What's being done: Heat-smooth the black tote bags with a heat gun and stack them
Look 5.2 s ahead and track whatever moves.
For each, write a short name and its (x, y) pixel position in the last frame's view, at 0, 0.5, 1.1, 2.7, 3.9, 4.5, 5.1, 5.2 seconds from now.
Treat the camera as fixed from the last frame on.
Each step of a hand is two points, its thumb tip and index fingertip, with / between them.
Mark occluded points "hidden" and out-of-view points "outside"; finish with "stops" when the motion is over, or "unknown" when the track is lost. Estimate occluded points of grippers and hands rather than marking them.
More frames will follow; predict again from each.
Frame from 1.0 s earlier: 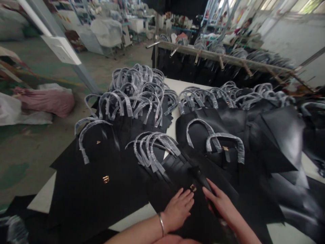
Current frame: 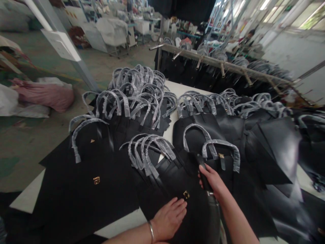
black heat gun: (206, 180) (210, 184) (183, 218) (170, 222) (173, 237) stops
black tote bag panel with gold clasp: (183, 203) (184, 203) (195, 205) (194, 204) (192, 209) stops
left hand: (183, 223)/(188, 211) (182, 223)/(186, 214) (184, 240)/(184, 236) (177, 239)/(180, 241) (153, 201)/(150, 204) (152, 206)/(148, 204) (151, 209)/(146, 206) (152, 195)/(146, 200)
right hand: (199, 168)/(198, 167) (202, 175)/(203, 169) (177, 217)/(177, 202) (164, 227)/(164, 205) outside/(168, 221) stops

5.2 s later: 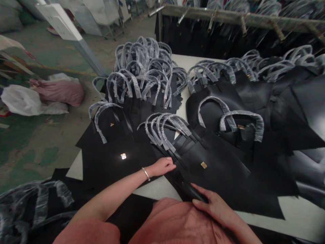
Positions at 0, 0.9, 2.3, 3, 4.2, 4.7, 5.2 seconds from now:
black heat gun: (196, 195) (191, 187) (183, 189) (178, 178) (191, 170) (193, 166) (209, 171)
black tote bag panel with gold clasp: (211, 175) (210, 174) (209, 174) (208, 172) (208, 172) (207, 174) (199, 174)
left hand: (174, 165)/(169, 169) (177, 163)/(178, 157) (168, 164)/(165, 164) (170, 159)/(177, 153) (168, 154)/(176, 153) (167, 153)/(176, 149) (169, 154)/(179, 151)
right hand: (195, 200)/(192, 184) (185, 187)/(183, 176) (183, 194)/(181, 179) (174, 179)/(174, 169) (185, 168)/(184, 162) (187, 165)/(188, 157) (204, 172)/(205, 161)

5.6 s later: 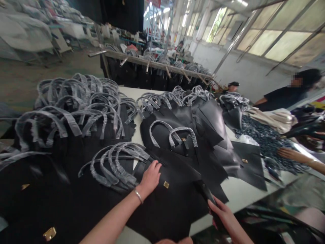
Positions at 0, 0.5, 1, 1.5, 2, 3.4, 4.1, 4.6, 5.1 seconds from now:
black heat gun: (211, 200) (202, 192) (234, 172) (231, 196) (192, 181) (173, 202) (183, 202) (190, 201) (203, 197)
black tote bag panel with gold clasp: (172, 195) (177, 195) (215, 177) (178, 192) (177, 189) (180, 188) (171, 186) (46, 238) (37, 225)
left hand: (158, 172)/(161, 165) (167, 163)/(167, 160) (190, 166)/(193, 169) (155, 184)/(158, 179) (172, 192)/(176, 181) (149, 178)/(142, 173) (144, 168)/(145, 169) outside (162, 185)/(161, 172)
right hand: (207, 198)/(207, 194) (204, 196)/(201, 188) (255, 188)/(241, 171) (233, 203)/(228, 191) (187, 175)/(186, 170) (170, 203)/(166, 191) unknown

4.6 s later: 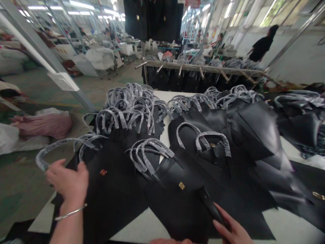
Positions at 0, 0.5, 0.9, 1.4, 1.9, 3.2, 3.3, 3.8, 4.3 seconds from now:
black heat gun: (214, 213) (232, 216) (242, 219) (250, 220) (248, 219) (241, 202) (224, 191) (199, 168) (198, 166)
black tote bag panel with gold clasp: (106, 190) (104, 179) stops
black tote bag panel with gold clasp: (187, 197) (190, 198) (191, 198) (191, 198) (191, 198) (189, 200) (189, 197) (187, 188) (186, 190)
left hand: (89, 159)/(76, 158) (184, 186)/(185, 172) (185, 186)/(186, 174) (184, 186)/(186, 174) (185, 186)/(186, 175) (223, 208)/(226, 198) (220, 212)/(222, 201) (201, 205)/(201, 188) (201, 204)/(200, 188)
right hand: (214, 219)/(214, 205) (226, 211)/(228, 205) (236, 207)/(236, 216) (244, 213)/(246, 209) (243, 209)/(240, 207) (239, 201)/(237, 193) (222, 191)/(221, 183) (194, 163)/(195, 159) (194, 164)/(195, 159)

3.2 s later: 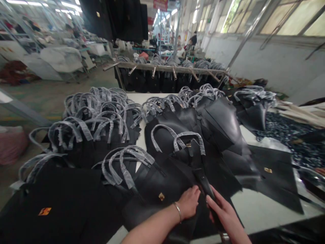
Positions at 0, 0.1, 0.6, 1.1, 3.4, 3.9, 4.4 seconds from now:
black heat gun: (209, 195) (195, 188) (173, 170) (171, 168) hidden hidden (236, 220)
black tote bag panel with gold clasp: (168, 203) (167, 201) (164, 193) (163, 195) hidden hidden (172, 207)
left hand: (197, 204)/(200, 193) (195, 208)/(196, 196) (177, 207)/(177, 190) (176, 206)/(176, 189) unknown
right hand: (206, 195)/(207, 186) (192, 189)/(193, 180) (167, 165)/(169, 161) (166, 167)/(169, 161) unknown

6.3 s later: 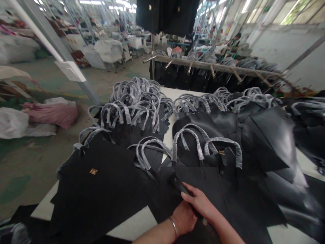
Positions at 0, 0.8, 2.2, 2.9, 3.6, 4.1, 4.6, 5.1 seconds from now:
black heat gun: (187, 195) (219, 201) (201, 210) (200, 208) (202, 205) (203, 202) (187, 206) (180, 204)
black tote bag panel with gold clasp: (189, 203) (192, 205) (193, 208) (195, 207) (160, 197) (104, 194) stops
left hand: (200, 219)/(203, 209) (189, 197)/(194, 193) (173, 173)/(173, 169) (173, 177)/(173, 172) (132, 173)/(137, 167) (106, 174)/(106, 168) (160, 186)/(164, 178) (159, 186)/(163, 180)
right hand: (183, 193)/(182, 183) (216, 199)/(217, 191) (198, 211)/(196, 197) (199, 214)/(198, 198) unknown

